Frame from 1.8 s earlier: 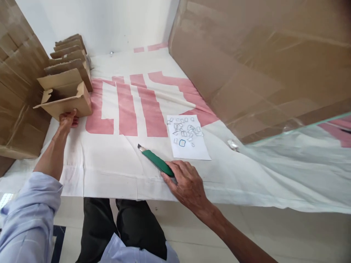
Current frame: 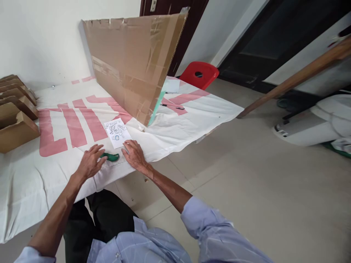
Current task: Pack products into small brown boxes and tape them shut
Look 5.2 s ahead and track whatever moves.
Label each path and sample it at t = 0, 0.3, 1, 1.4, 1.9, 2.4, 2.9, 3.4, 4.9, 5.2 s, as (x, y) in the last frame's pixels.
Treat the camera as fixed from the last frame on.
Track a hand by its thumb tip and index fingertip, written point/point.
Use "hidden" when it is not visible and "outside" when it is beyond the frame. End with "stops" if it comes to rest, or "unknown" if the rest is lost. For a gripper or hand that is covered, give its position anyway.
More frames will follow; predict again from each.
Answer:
left hand: (105, 157)/(106, 153) (119, 159)/(119, 154) stops
right hand: (122, 150)/(120, 147) (125, 148)/(122, 147) (127, 145)/(123, 141) (127, 144)/(123, 138) (124, 140)/(121, 139) (125, 140)/(121, 138) (126, 137)/(121, 135) (126, 137)/(122, 134) (123, 131)/(118, 129) (127, 128)/(121, 127)

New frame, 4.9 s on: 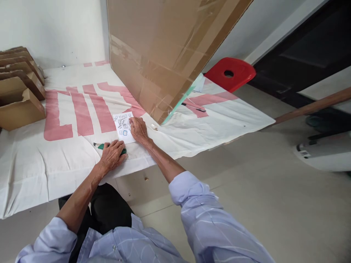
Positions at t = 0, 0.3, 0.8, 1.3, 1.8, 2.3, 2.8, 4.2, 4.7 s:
left hand: (124, 154)/(126, 148) (124, 154)/(126, 148) (126, 153)/(125, 146) (125, 153)/(122, 142) (118, 160)/(119, 148) (106, 173)/(104, 162) (84, 186)/(82, 173) (32, 212)/(32, 207) (63, 184)/(59, 175)
right hand: (132, 124)/(127, 121) (138, 121)/(131, 119) (141, 140)/(135, 138) (139, 138)/(136, 137) (140, 138)/(136, 137) (115, 155)/(116, 150) (116, 158)/(118, 156) (119, 163)/(120, 160) (114, 161)/(116, 157)

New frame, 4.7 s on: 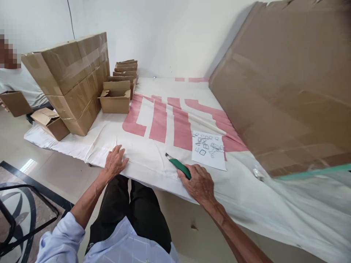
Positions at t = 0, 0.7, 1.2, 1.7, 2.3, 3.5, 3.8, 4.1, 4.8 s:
small closed brown box with tape and white label: (50, 123) (50, 123) (50, 123) (50, 123) (51, 131) (81, 142) (124, 158) (128, 160) (127, 178)
left hand: (126, 158)/(125, 151) (138, 155)/(137, 153) (87, 138)/(77, 128) (92, 134)/(87, 125) (67, 133)/(63, 128) (72, 153)/(64, 133) (109, 173)/(97, 140) (114, 177)/(107, 145) (128, 189)/(113, 157)
right hand: (180, 170)/(182, 168) (181, 170)/(183, 169) (181, 173)/(184, 171) (181, 174)/(184, 173) (181, 174)/(184, 173) (180, 172)/(183, 170) (179, 171)/(181, 168) (179, 170)/(181, 166) (157, 167)/(156, 153)

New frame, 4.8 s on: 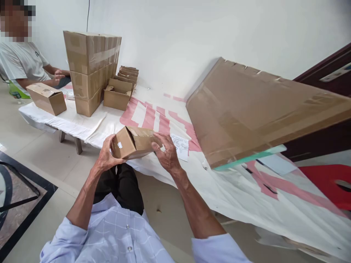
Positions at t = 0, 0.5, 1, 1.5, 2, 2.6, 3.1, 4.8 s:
small closed brown box with tape and white label: (133, 142) (137, 143) (144, 144) (148, 147) (148, 147) (150, 146) (152, 146) hidden
left hand: (125, 160)/(116, 134) (132, 163)/(126, 134) (140, 164)/(133, 137) (145, 166)/(139, 140) stops
right hand: (152, 142)/(150, 134) (149, 142)/(147, 131) (151, 147)/(148, 146) (149, 149)/(148, 149) (150, 148)/(148, 151) (154, 144)/(152, 150) (151, 146)/(151, 151) (195, 148)/(191, 149)

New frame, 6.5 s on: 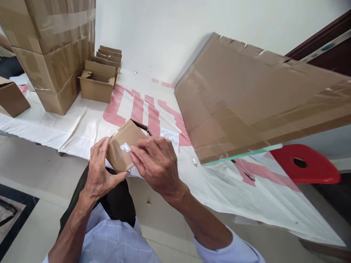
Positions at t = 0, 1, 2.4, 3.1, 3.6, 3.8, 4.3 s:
small closed brown box with tape and white label: (126, 146) (137, 153) (139, 154) stops
left hand: (124, 169)/(111, 137) (134, 172)/(124, 146) (133, 174)/(127, 150) (134, 175)/(130, 151) (137, 177)/(135, 153) stops
right hand: (134, 150)/(127, 151) (140, 151)/(137, 156) (143, 156)/(140, 162) (147, 158)/(140, 160) (149, 154)/(144, 158) (149, 153)/(148, 160) (148, 153)/(147, 159)

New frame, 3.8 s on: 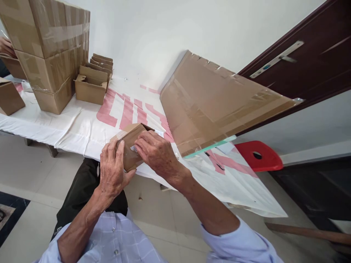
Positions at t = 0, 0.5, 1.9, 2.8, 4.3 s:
right hand: (137, 142)/(136, 149) (137, 142)/(136, 148) (137, 143)/(137, 148) (139, 143)/(139, 150) (141, 147)/(139, 154)

